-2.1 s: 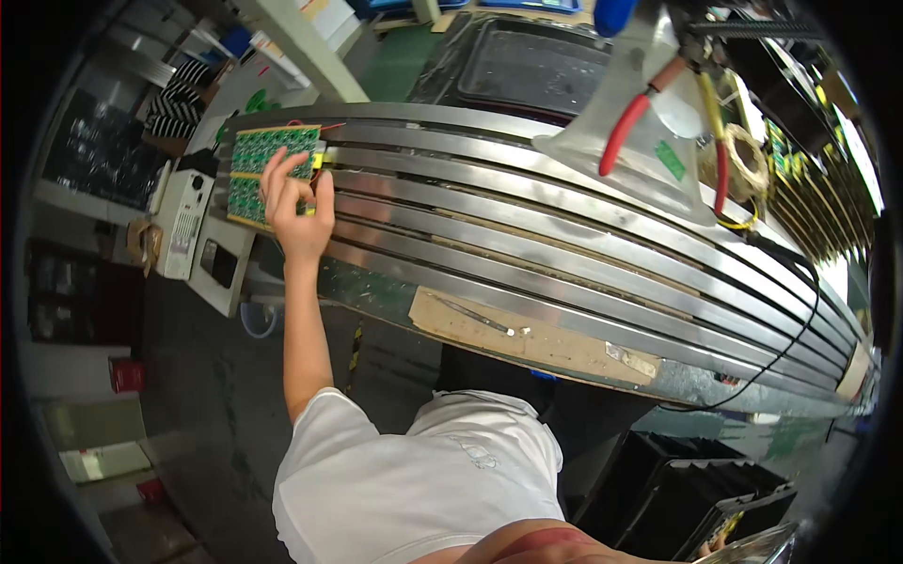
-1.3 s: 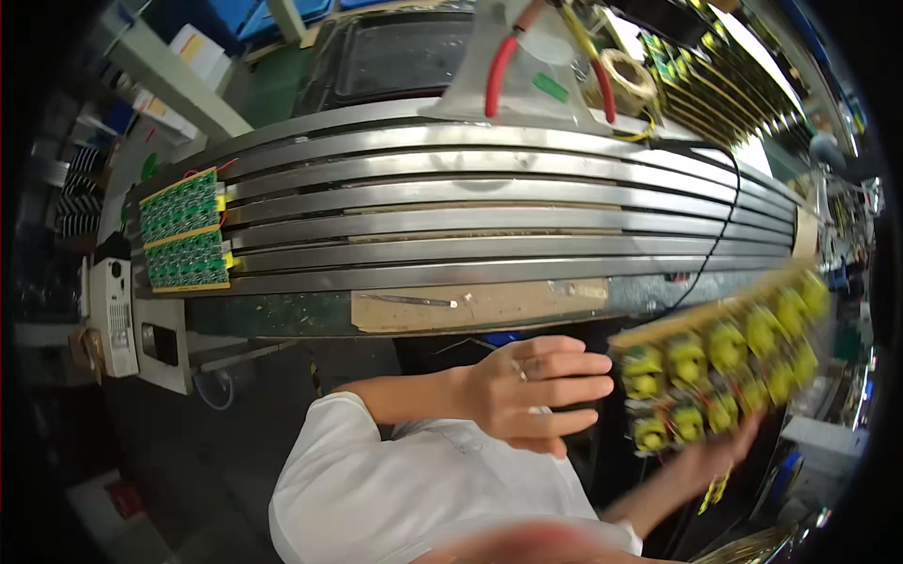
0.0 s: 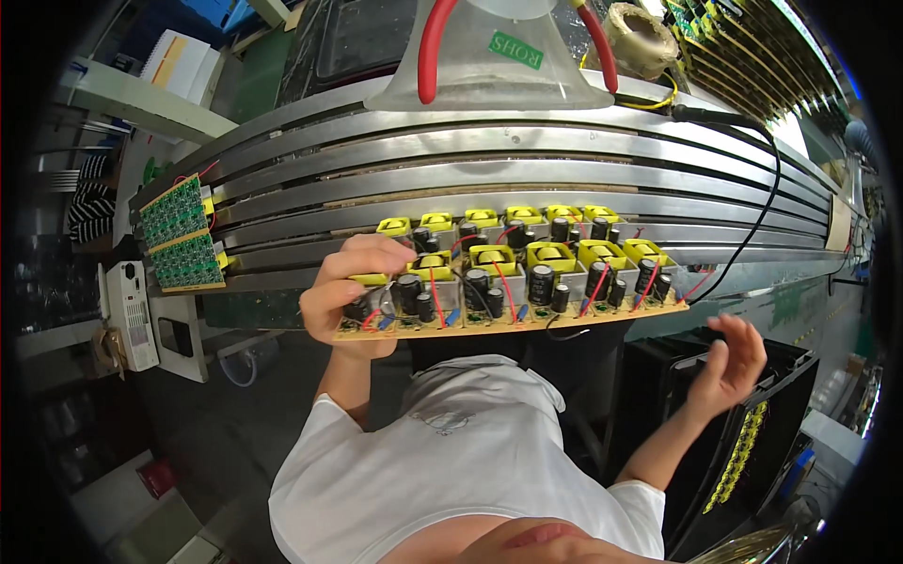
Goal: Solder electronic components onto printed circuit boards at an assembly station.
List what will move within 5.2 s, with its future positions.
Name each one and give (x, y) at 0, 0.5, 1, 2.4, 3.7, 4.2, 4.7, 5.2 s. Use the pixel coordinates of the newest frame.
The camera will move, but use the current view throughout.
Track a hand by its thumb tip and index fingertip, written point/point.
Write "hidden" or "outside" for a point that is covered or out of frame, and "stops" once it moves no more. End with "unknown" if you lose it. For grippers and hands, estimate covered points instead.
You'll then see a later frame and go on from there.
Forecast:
green circuit board panel: (511, 271) (344, 244) (460, 279) (300, 169) (313, 186) stops
green circuit board panel: hidden hidden hidden (685, 491) (697, 558) outside hidden (683, 272)
left hand: (405, 320)/(351, 282) (210, 280)/(225, 257) (353, 314)/(296, 291) (238, 146)/(219, 135) (498, 190)/(489, 187) (482, 181)/(476, 177) (472, 208)/(471, 211) (446, 247)/(443, 256)
right hand: (718, 350)/(745, 328) (769, 405)/(780, 392) (734, 429)/(737, 418) (673, 482)/(673, 490) outside outside unknown

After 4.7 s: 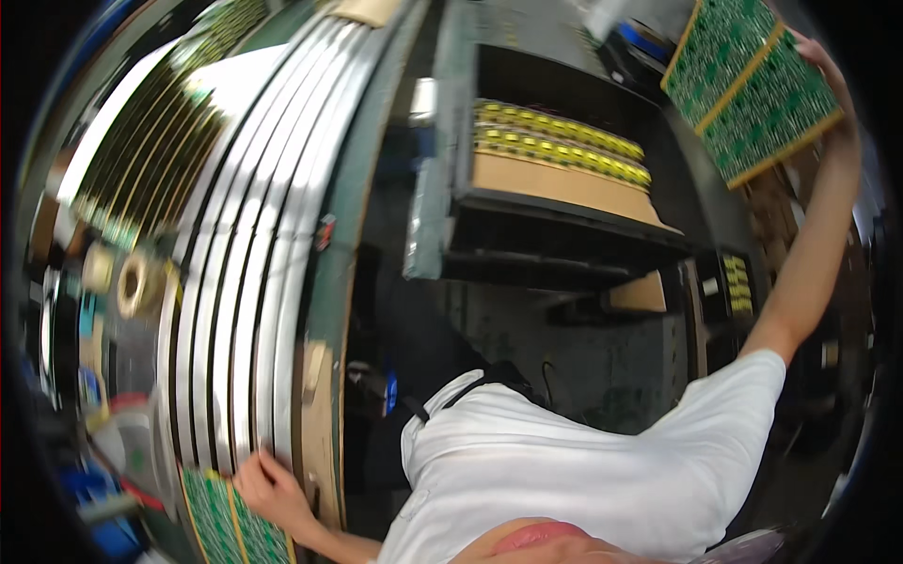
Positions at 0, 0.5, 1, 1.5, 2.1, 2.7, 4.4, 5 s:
green circuit board panel: (748, 82) (273, 330) (238, 395) (224, 418) (229, 409) stops
green circuit board panel: (525, 135) hidden hidden hidden (538, 142) (549, 132) (277, 187) (279, 185)
left hand: (261, 458)/(265, 457) (271, 497)/(275, 502) (306, 414)/(306, 429) (292, 427)/(286, 439) (261, 415)/(266, 415) unknown
right hand: (801, 44)/(776, 27) (364, 202)/(337, 221) (281, 286)/(255, 280) (386, 325)/(352, 307) (544, 164)/(531, 132) (548, 153)/(528, 115) (314, 176)/(349, 183) (593, 153)/(591, 138)

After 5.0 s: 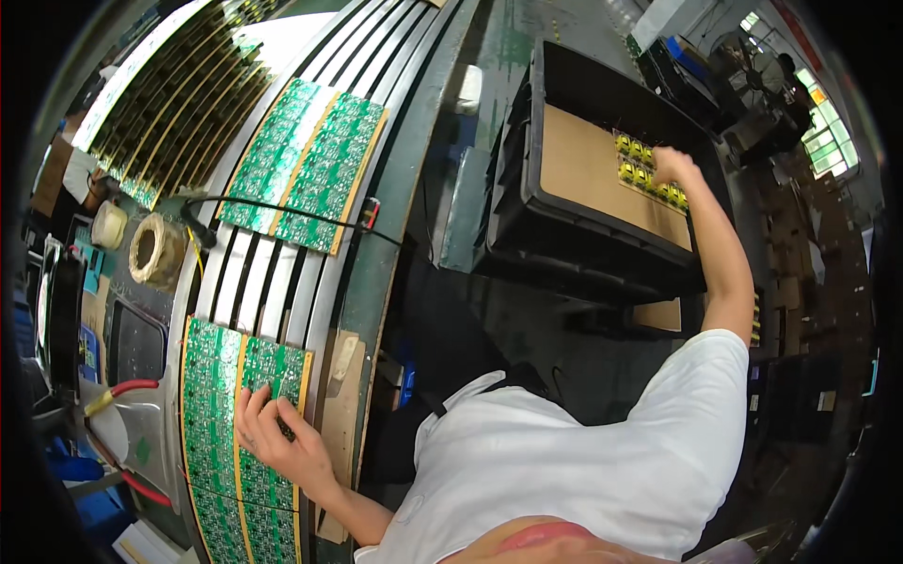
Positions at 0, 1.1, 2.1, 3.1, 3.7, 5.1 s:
green circuit board panel: (243, 416) (243, 416) (243, 416) (243, 416) (243, 416) (238, 450)
green circuit board panel: (653, 175) (651, 12) (377, 49) (379, 56) stops
black soldering iron: (198, 226) (198, 226) (198, 226) (198, 226) (198, 226) (275, 298)
left hand: (282, 400)/(284, 399) (282, 400)/(285, 401) (291, 402)/(290, 402) (221, 492)/(221, 489) (209, 452)/(204, 445) (234, 416)/(233, 425)
right hand: (639, 163)/(639, 147) (710, 25)/(688, 5) (380, 50)/(403, 41) (233, 479)/(239, 457) (197, 222)/(220, 197) (288, 319)/(272, 286)

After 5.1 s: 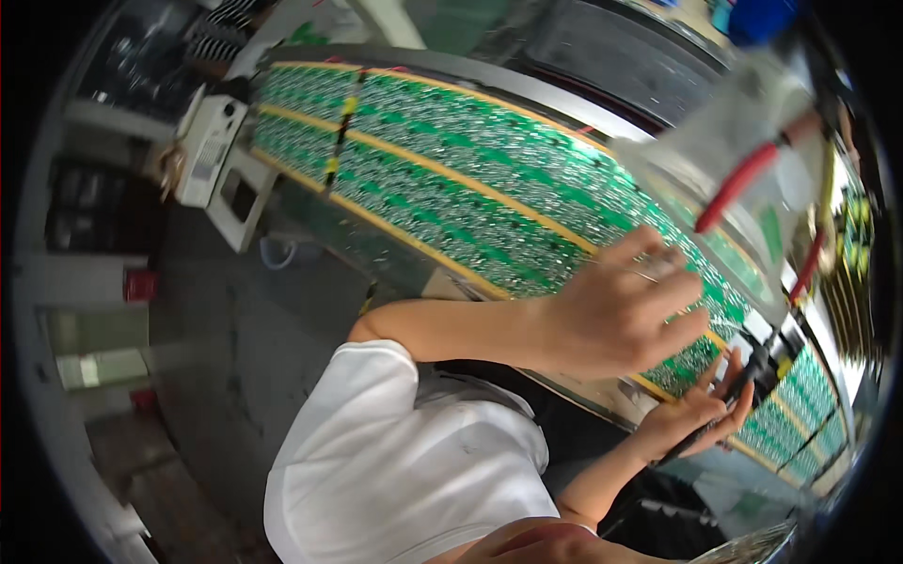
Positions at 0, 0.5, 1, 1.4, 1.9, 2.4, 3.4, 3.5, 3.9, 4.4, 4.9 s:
black soldering iron: (741, 384) (717, 383) (755, 419) (748, 403) (744, 395) (779, 331) (820, 257) (821, 259) (819, 258) (817, 265) (782, 324)
thin solder wire: (677, 293) (690, 280) (701, 269) (693, 276) hidden hidden hidden hidden hidden hidden hidden
left hand: (685, 310)/(681, 310) (697, 309)/(706, 305) (657, 271)/(677, 275) (653, 269)/(670, 273) (649, 265)/(660, 267) (657, 142)/(656, 135) (646, 80)/(642, 76) (648, 84)/(644, 79) (649, 90)/(643, 83) (666, 112)/(661, 109) (666, 153)/(667, 146)
right hand: (725, 402)/(746, 377) (713, 418)/(736, 384) (746, 445)/(767, 421) (745, 410)/(764, 380) (737, 398)/(759, 372) (786, 349)/(788, 337) (810, 277)/(812, 253) (811, 279)/(813, 254) (808, 275)/(808, 256) (810, 286)/(808, 261) (789, 343)/(785, 331)

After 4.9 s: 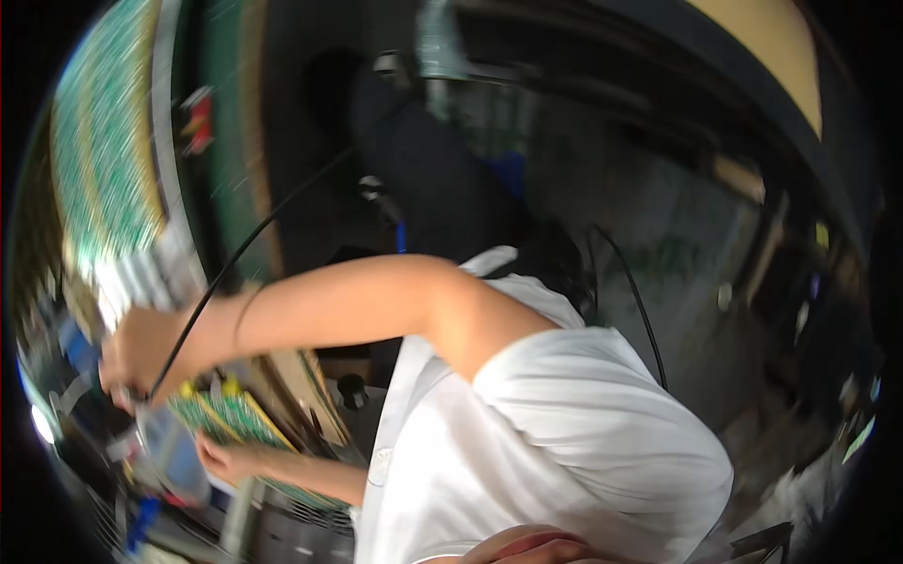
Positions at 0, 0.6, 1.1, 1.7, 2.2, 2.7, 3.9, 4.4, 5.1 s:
green circuit board panel: (233, 427) (232, 400) (251, 382) stops
black soldering iron: (137, 395) (119, 320) (154, 297) (163, 342) (206, 386) (183, 402) (143, 317) (158, 341) (157, 337)
thin solder wire: hidden hidden (199, 398) (203, 399) (221, 395) hidden hidden (190, 394) (195, 390)
left hand: (193, 434)/(190, 426) (212, 411)/(208, 416) (218, 410)/(209, 416) (232, 411)/(217, 416) (241, 405)/(230, 412) (235, 415)/(228, 419) (222, 404)/(213, 407) (224, 413)/(214, 420) (229, 409)/(222, 412)
right hand: (128, 387)/(127, 369) (120, 322)/(104, 317) (152, 301)/(136, 297) (167, 356)/(155, 339) (219, 405)/(208, 379) (190, 395)/(166, 404) (160, 319)/(131, 316) (160, 349)/(150, 335) (161, 344)/(150, 331)

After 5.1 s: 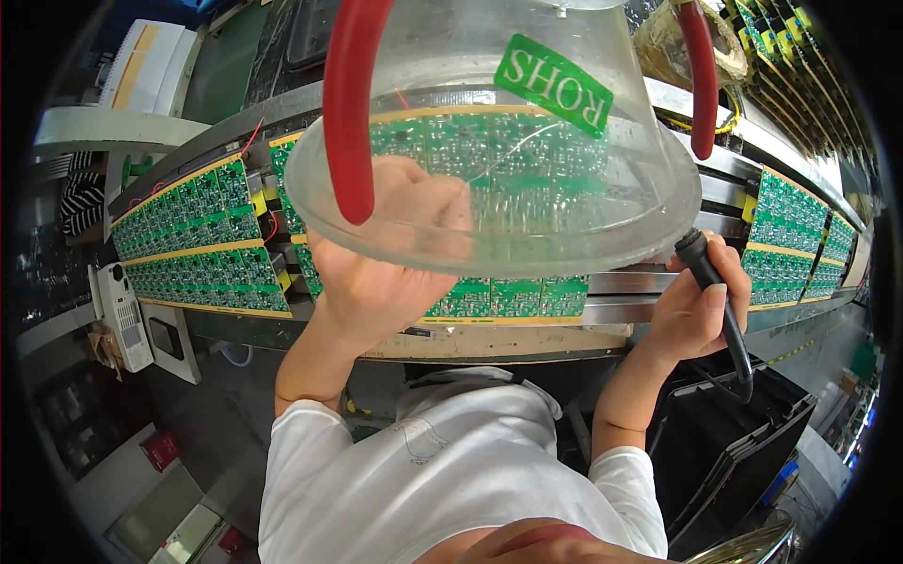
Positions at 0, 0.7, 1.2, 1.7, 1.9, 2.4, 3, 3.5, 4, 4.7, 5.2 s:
green circuit board panel: (449, 219) (449, 219) (449, 219) (449, 219) (449, 219) (449, 219) (449, 219) (449, 219) (449, 219) (443, 218) (483, 215)
black soldering iron: (703, 268) (702, 260) (703, 261) (714, 261) (696, 263) (654, 260) (638, 253) (620, 240) (662, 254) (655, 306) (673, 308)
thin solder wire: (515, 149) (508, 173) (478, 167) (445, 160) (454, 148) (457, 146) (456, 147) (470, 169) (484, 192) hidden hidden
left hand: (443, 202)/(454, 196) (444, 212)/(457, 195) (414, 205)/(425, 186) (396, 208)/(398, 202) (399, 209)/(398, 206) (400, 209)/(401, 205) (400, 208)/(406, 193) (409, 205)/(423, 195) (414, 230)/(426, 218) (377, 200)/(376, 164) (416, 222)/(429, 207)
right hand: (706, 291)/(705, 248) (713, 292)/(712, 245) (712, 288)/(708, 238) (725, 281)/(721, 233) (703, 282)/(697, 224) (634, 254)/(634, 211) (626, 276)/(629, 234) (613, 258)/(616, 222) (674, 292)/(665, 244) (666, 341)/(660, 297) (682, 348)/(681, 304)

